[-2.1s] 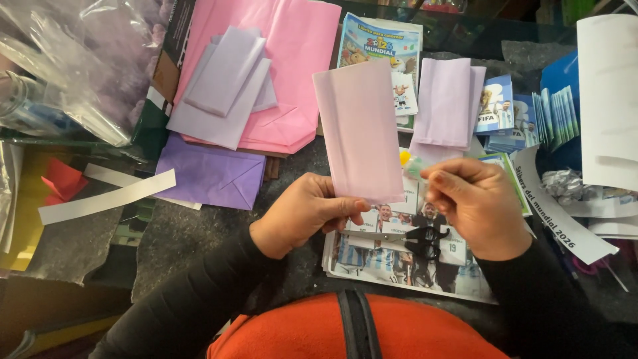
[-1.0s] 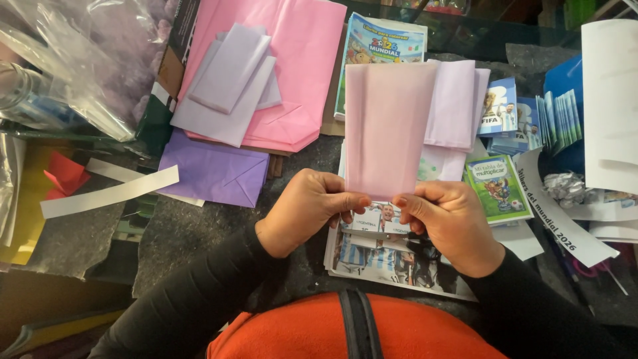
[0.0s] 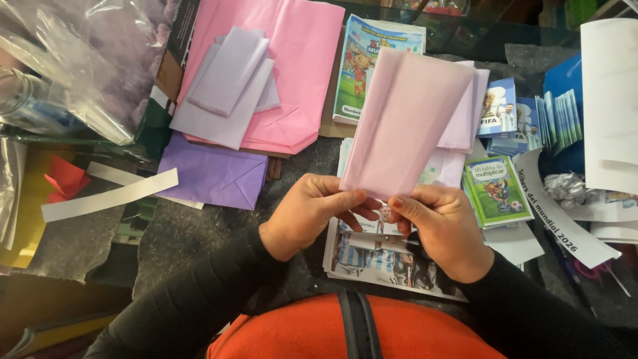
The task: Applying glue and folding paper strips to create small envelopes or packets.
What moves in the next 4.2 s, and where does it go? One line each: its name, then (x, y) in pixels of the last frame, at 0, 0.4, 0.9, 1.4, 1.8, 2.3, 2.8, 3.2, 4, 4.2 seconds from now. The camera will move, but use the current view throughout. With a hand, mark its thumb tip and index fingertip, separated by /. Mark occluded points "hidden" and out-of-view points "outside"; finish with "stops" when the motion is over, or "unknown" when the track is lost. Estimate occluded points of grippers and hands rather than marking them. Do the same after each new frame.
pale pink folded paper packet: (405, 125) (413, 127) (404, 122) (403, 132) (367, 110) (383, 108) (382, 107) (376, 113) (374, 138) (371, 146)
black-handled scissors: (403, 239) (403, 239) (403, 239) (403, 239) (403, 239) (405, 245) (399, 237) (413, 227) (406, 211) (403, 210)
left hand: (360, 193)/(376, 199) (360, 199)/(376, 204) (346, 186)/(365, 204) (362, 200)/(376, 203) (343, 179)/(357, 184) (340, 175)/(345, 180) (339, 177)/(347, 182) (337, 176)/(345, 182) (344, 189)/(353, 183) (342, 185)/(352, 173)
right hand: (395, 199)/(392, 215) (399, 199)/(394, 212) (400, 198)/(397, 212) (390, 205)/(386, 217) (410, 206)/(407, 201) (421, 250)/(415, 230) (417, 251)/(405, 225) (437, 244)/(419, 220) (431, 241)/(423, 192) (427, 241)/(418, 194)

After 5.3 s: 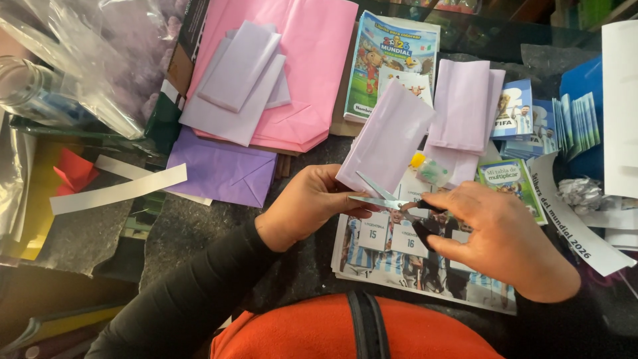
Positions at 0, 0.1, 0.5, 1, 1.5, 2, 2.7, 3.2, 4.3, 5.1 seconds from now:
pale pink folded paper packet: (387, 140) (384, 140) (393, 144) (391, 144) (388, 135) (391, 138) (393, 115) (426, 153) (405, 147) (410, 152)
black-handled scissors: (407, 207) (406, 208) (405, 209) (408, 209) (412, 208) (438, 192) (410, 215) hidden hidden hidden
left hand: (366, 195)/(376, 188) (367, 196)/(376, 191) (366, 199)/(375, 195) (367, 199)/(376, 195) (365, 196)/(374, 192) (365, 193)/(374, 191) (359, 187)/(364, 183) (385, 218)/(389, 210) (377, 211)/(382, 213) (385, 216)/(386, 222)
right hand: (432, 241)/(428, 199) (429, 240)/(425, 199) (429, 239)/(424, 199) (432, 236)/(426, 204) (438, 236)/(430, 198) (448, 224)/(441, 183) (432, 232)/(426, 221) (405, 221)/(404, 216) (425, 217)/(419, 221) (404, 215)/(402, 220)

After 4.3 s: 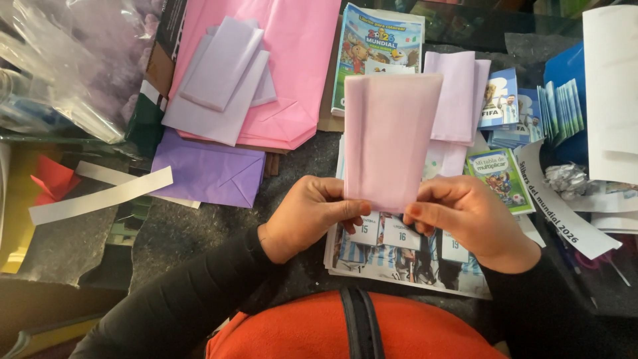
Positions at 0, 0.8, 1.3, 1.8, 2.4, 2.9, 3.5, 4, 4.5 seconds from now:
pale pink folded paper packet: (389, 142) (395, 146) (376, 132) (376, 132) (377, 132) (399, 121) (388, 132) (378, 137) (359, 135)
left hand: (364, 207)/(370, 208) (372, 212)/(374, 218) (363, 199)/(369, 205) (363, 198)/(370, 205) (364, 198)/(368, 203) (351, 181)/(360, 192) (351, 182)/(361, 196) (334, 163)/(349, 196) (340, 167)/(356, 168)
right hand: (412, 210)/(407, 215) (392, 210)/(390, 214) (469, 166)/(455, 187) (418, 196)/(424, 186) (416, 192)/(416, 172) (430, 184)/(437, 169) (419, 194)/(422, 178) (416, 195)/(421, 176) (401, 193)/(405, 193)

